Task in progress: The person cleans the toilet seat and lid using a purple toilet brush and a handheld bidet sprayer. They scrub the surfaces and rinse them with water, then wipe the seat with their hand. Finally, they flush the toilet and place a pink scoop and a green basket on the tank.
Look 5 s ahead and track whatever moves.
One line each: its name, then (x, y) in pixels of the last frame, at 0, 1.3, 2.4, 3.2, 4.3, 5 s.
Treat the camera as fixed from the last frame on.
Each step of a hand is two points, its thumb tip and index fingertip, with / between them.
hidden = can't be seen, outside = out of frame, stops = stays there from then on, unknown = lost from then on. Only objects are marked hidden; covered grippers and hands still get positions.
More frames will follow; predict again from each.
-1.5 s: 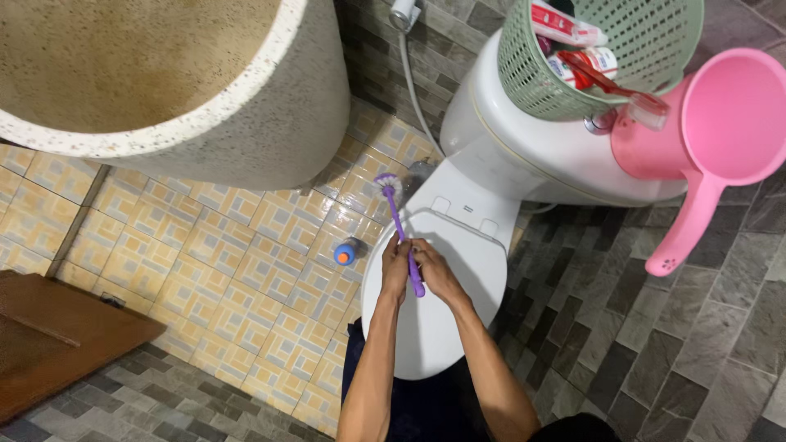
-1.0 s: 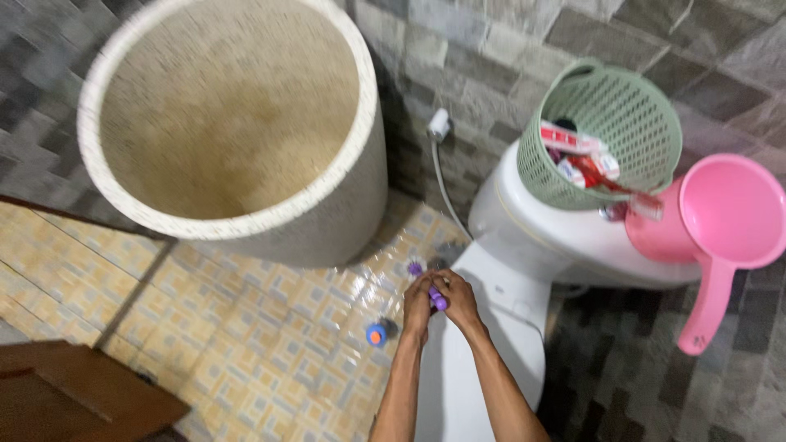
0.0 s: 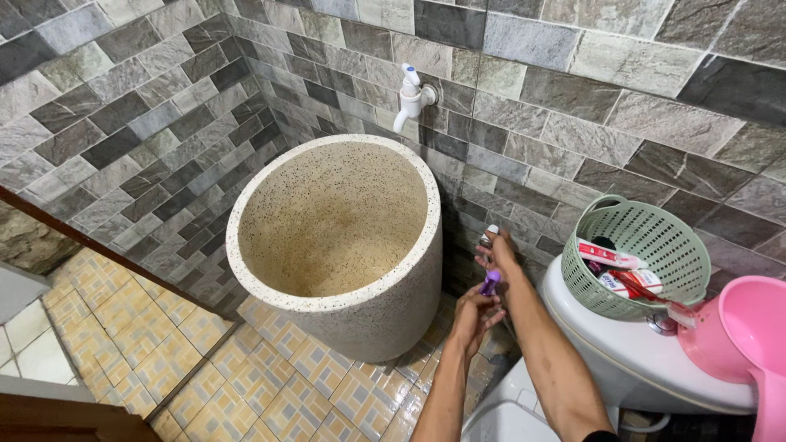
purple toilet brush: (489, 286) outside outside outside outside outside
white handheld bidet sprayer: (489, 237) outside outside outside outside outside
left hand: (489, 299)/(493, 284) outside outside outside outside outside
right hand: (486, 232)/(494, 229) outside outside outside outside outside

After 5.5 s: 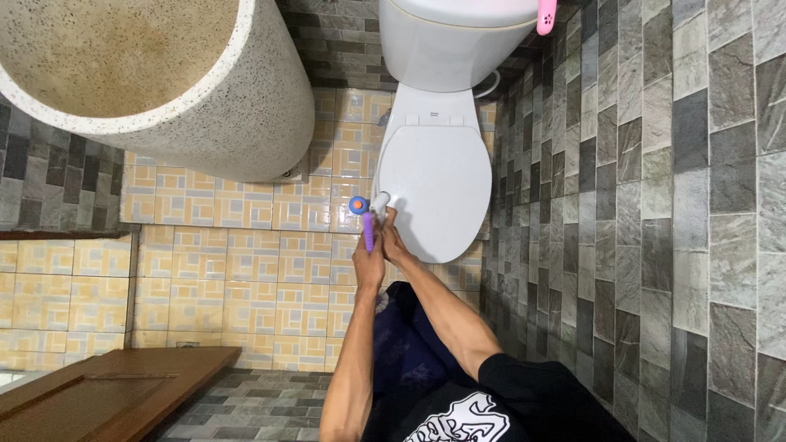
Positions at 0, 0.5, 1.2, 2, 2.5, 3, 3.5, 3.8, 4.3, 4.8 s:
purple toilet brush: (368, 239) (382, 234) (398, 242) (386, 251) (388, 244) (378, 248) (376, 247) (371, 247) (369, 249) (366, 252)
white handheld bidet sprayer: (379, 205) (379, 200) (395, 209) (391, 223) (405, 226) (389, 224) (382, 219) (376, 221) (380, 225) (371, 229)
left hand: (378, 234)/(372, 225) (389, 232)/(380, 221) (404, 242)/(389, 228) (390, 249)/(385, 242) (396, 229)/(400, 238) (378, 221)/(391, 235) (370, 220)/(384, 225) (365, 225)/(380, 232) (369, 228)/(380, 237) (361, 232)/(375, 239)
right hand: (374, 220)/(382, 210) (375, 216)/(380, 217) (389, 221)/(387, 235) (380, 234)/(386, 238) (398, 240)/(405, 227) (399, 226)/(396, 220) (395, 216)/(398, 200) (382, 198)/(379, 181) (402, 202)/(406, 183) (409, 177)/(412, 160)

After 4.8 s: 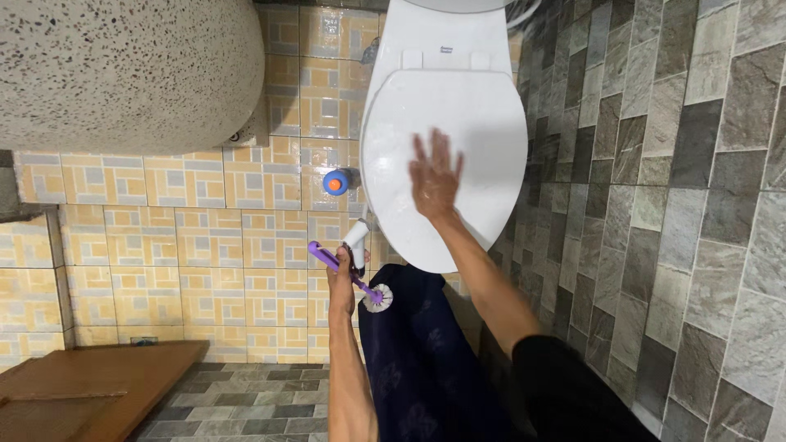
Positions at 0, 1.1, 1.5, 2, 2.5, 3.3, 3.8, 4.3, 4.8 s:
purple toilet brush: (349, 273) (360, 271) (361, 270) (358, 273) (359, 266) (352, 261) (370, 249) (370, 234) (364, 237)
white handheld bidet sprayer: (356, 238) (374, 230) (377, 232) (372, 233) (391, 243) (377, 232) (395, 218) (395, 199) (386, 200)
left hand: (341, 247)/(361, 251) (359, 243)/(368, 244) (362, 244)/(371, 244) (357, 245)/(369, 247) (374, 253)/(378, 246) (364, 241)/(369, 239) (378, 226)/(383, 225) (378, 207)/(386, 210) (367, 207)/(379, 211)
right hand: (410, 162)/(415, 135) (384, 194)/(381, 167) (453, 209)/(471, 184) (407, 170)/(408, 144) (406, 224)/(413, 194) (383, 162)/(380, 131) (432, 241)/(445, 212) (427, 92)/(439, 56) (418, 108)/(449, 72)

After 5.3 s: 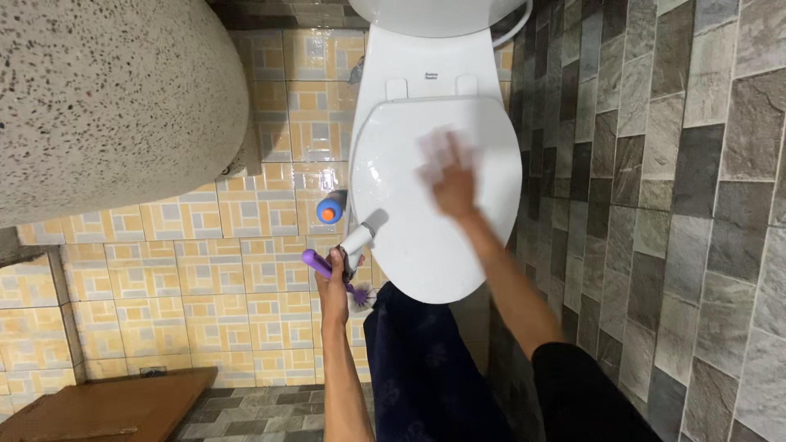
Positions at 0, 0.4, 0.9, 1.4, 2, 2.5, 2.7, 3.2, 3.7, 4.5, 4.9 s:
purple toilet brush: (336, 277) (337, 278) (340, 276) (352, 277) (347, 266) (327, 225) (306, 173) (331, 143) (346, 125) (325, 116) (364, 133)
white handheld bidet sprayer: (356, 241) (356, 243) (362, 245) (381, 248) (367, 228) (343, 179) (326, 133) (360, 118) (374, 106) (346, 87) (389, 101)
left hand: (335, 248)/(352, 253) (333, 250)/(353, 253) (343, 250)/(355, 254) (362, 253)/(371, 250) (345, 240)/(361, 242) (320, 189)/(338, 196) (312, 143)/(327, 153) (343, 123)/(349, 131) (356, 107)/(358, 112) (331, 100)/(334, 102) (373, 121)/(374, 112)
right hand: (420, 170)/(423, 141) (419, 192)/(448, 161) (470, 219)/(487, 195) (404, 263)/(405, 236) (429, 136)/(462, 111) (363, 171)/(353, 139) (375, 131)/(375, 100) (375, 95)/(378, 94) (384, 84)/(400, 67) (391, 89)/(399, 60) (436, 82)/(442, 77)

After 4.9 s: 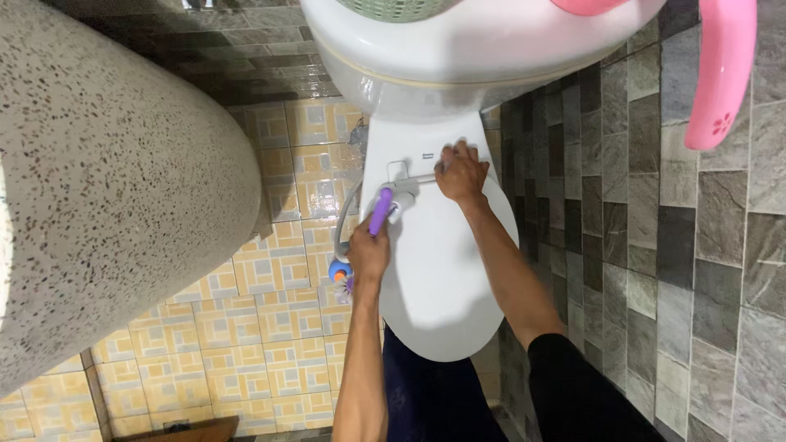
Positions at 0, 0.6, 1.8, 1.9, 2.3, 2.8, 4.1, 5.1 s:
purple toilet brush: (373, 230) (361, 223) (285, 231) (284, 223) (259, 158) (247, 113) (306, 210) (323, 247)
white handheld bidet sprayer: (394, 199) (388, 199) (297, 225) (297, 221) (257, 133) (204, 26) (167, 82) (167, 82)
left hand: (381, 220)/(381, 208) (371, 210)/(372, 202) (284, 216)/(281, 201) (287, 211)/(279, 193) (256, 151)/(247, 137) (240, 111)/(218, 82) (299, 210)/(262, 178) (338, 267)/(327, 254)
right hand: (437, 165)/(442, 157) (447, 184)/(458, 169) (296, 220)/(314, 209) (302, 210)/(318, 195) (264, 123)/(278, 106) (208, 17)/(227, 21) (305, 176)/(293, 181) (329, 257)/(329, 251)

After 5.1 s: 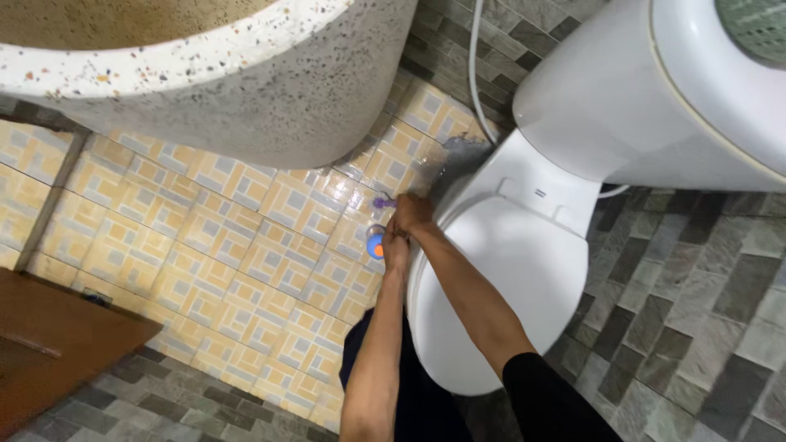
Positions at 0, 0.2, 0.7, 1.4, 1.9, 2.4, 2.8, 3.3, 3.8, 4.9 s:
purple toilet brush: (393, 203) (394, 204) (392, 222) stops
pink plastic water scoop: outside outside outside outside outside outside outside outside outside (620, 334)
left hand: (404, 230)/(400, 211) (404, 239)/(399, 219) (405, 246)/(405, 225) (426, 275)/(414, 253) (550, 409)/(525, 354) outside/(623, 433) outside outside outside (600, 402)/(587, 376)
right hand: (399, 215)/(402, 210) (404, 211)/(407, 208) (409, 239)/(417, 223) (418, 260)/(415, 253) (524, 369)/(513, 346) outside/(601, 406) outside/(679, 426) outside outside (587, 394)/(578, 369)

